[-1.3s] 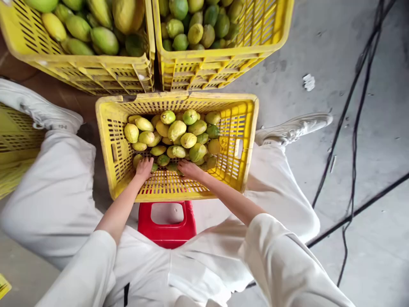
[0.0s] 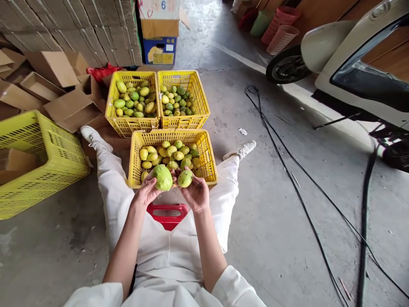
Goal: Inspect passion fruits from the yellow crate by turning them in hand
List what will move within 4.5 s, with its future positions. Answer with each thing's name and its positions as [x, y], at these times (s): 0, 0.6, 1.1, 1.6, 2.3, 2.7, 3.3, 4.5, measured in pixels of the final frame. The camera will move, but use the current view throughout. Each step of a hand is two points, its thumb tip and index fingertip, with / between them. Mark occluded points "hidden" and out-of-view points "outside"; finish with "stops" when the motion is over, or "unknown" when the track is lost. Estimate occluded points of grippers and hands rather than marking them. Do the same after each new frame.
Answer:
small green speckled fruit: [185, 178] [188, 178] [185, 179] [191, 185] [188, 183] [194, 188] [191, 187] [188, 184]
right hand: [192, 174]/[188, 168] [198, 177]/[193, 166] [192, 176]/[190, 170] [196, 175]/[190, 173] [200, 178]/[190, 169] [194, 187]/[194, 179] [192, 184]/[188, 175] [190, 177]/[186, 174]

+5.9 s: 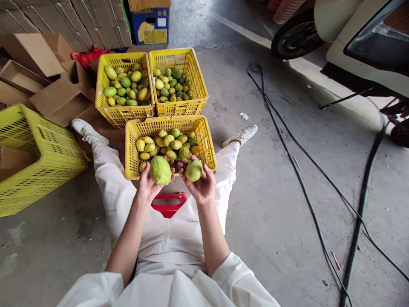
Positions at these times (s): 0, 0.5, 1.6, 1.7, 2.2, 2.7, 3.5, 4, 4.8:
small green speckled fruit: [194, 171] [197, 171] [194, 164] [201, 169] [186, 166] [194, 166] [192, 163] [196, 166] [190, 165]
right hand: [202, 165]/[195, 159] [199, 165]/[196, 163] [204, 163]/[196, 153] [210, 163]/[197, 155] [202, 164]/[193, 153] [201, 162]/[197, 155] [202, 166]/[198, 151] [206, 163]/[198, 154] [200, 161]/[193, 149]

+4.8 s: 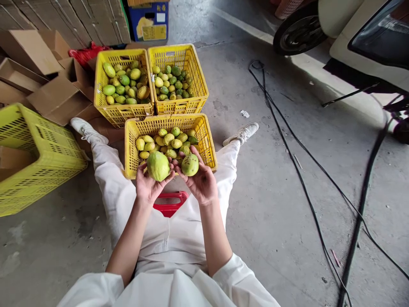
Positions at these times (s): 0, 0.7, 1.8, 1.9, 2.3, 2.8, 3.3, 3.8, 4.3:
right hand: [200, 161]/[193, 148] [196, 164]/[192, 151] [190, 160]/[185, 157] [193, 160]/[188, 153] [186, 172]/[187, 160] [197, 167]/[193, 156] [200, 160]/[193, 151] [190, 163]/[186, 155] [188, 166]/[187, 160]

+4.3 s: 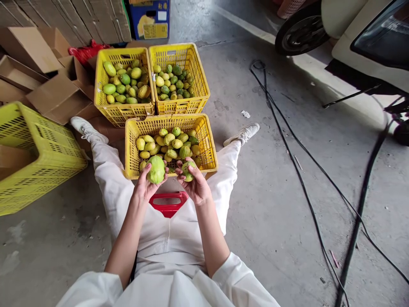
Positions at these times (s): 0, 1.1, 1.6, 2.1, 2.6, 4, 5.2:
large round green fruit: [156, 170] [158, 165] [156, 167] [156, 170] [154, 169] [91, 45] hidden
small green speckled fruit: [189, 171] [192, 161] [189, 166] [194, 170] [188, 171] hidden hidden
left hand: [153, 161]/[159, 155] [144, 159]/[154, 150] [144, 159]/[157, 152] [148, 159]/[159, 154] [149, 159]/[156, 155] [9, 59]/[60, 48] [118, 140]/[130, 135]
right hand: [189, 167]/[188, 160] [199, 162]/[196, 150] [201, 164]/[196, 153] [199, 160]/[190, 160] [188, 166]/[184, 159] [187, 182]/[185, 180] [184, 150]/[185, 146]

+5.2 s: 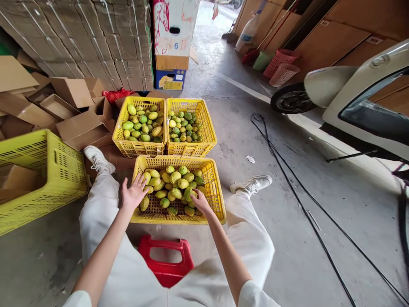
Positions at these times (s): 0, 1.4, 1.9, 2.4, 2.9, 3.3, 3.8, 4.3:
large oblong yellow fruit: hidden hidden [165, 191] [159, 207] [161, 210] [163, 223] [160, 217] [167, 221]
small green and pale yellow fruit: hidden hidden [175, 206] [191, 207] [195, 217] [204, 234] [210, 221] [201, 228]
left hand: [127, 178]/[140, 173] [160, 187]/[164, 183] [164, 182]/[164, 184] [153, 196]/[158, 196] [153, 194]/[158, 194] [156, 207]/[157, 205] [152, 208]/[160, 203] [159, 205]/[169, 206]
right hand: [190, 194]/[191, 189] [171, 216]/[172, 210] [171, 212]/[172, 205] [201, 206]/[192, 201] [204, 204]/[198, 203] [215, 224]/[214, 220] [221, 220]/[212, 210] [216, 217]/[205, 216]

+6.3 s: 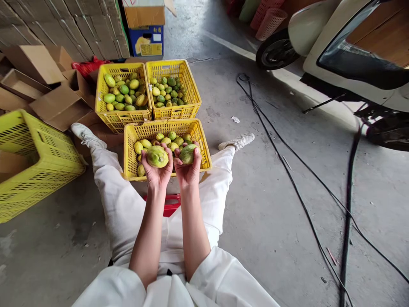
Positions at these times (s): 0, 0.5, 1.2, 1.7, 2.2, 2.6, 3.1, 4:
large oblong yellow fruit: [157, 157] [157, 151] [170, 151] [182, 156] [162, 155] [164, 155] [157, 157] [156, 159]
small green and pale yellow fruit: [188, 154] [177, 151] [170, 151] [166, 151] [174, 155] [180, 158] [179, 160] [177, 161]
left hand: [142, 147]/[155, 143] [144, 146]/[151, 141] [164, 152]/[161, 146] [169, 152]/[165, 141] [155, 156]/[167, 145] [162, 154]/[158, 145] [143, 149]/[152, 146] [145, 148]/[155, 145]
right hand: [196, 148]/[195, 143] [180, 150]/[181, 140] [171, 153]/[175, 144] [195, 146]/[177, 142] [176, 149]/[174, 142] [187, 150]/[184, 149] [181, 154]/[180, 151] [181, 153]/[177, 150]

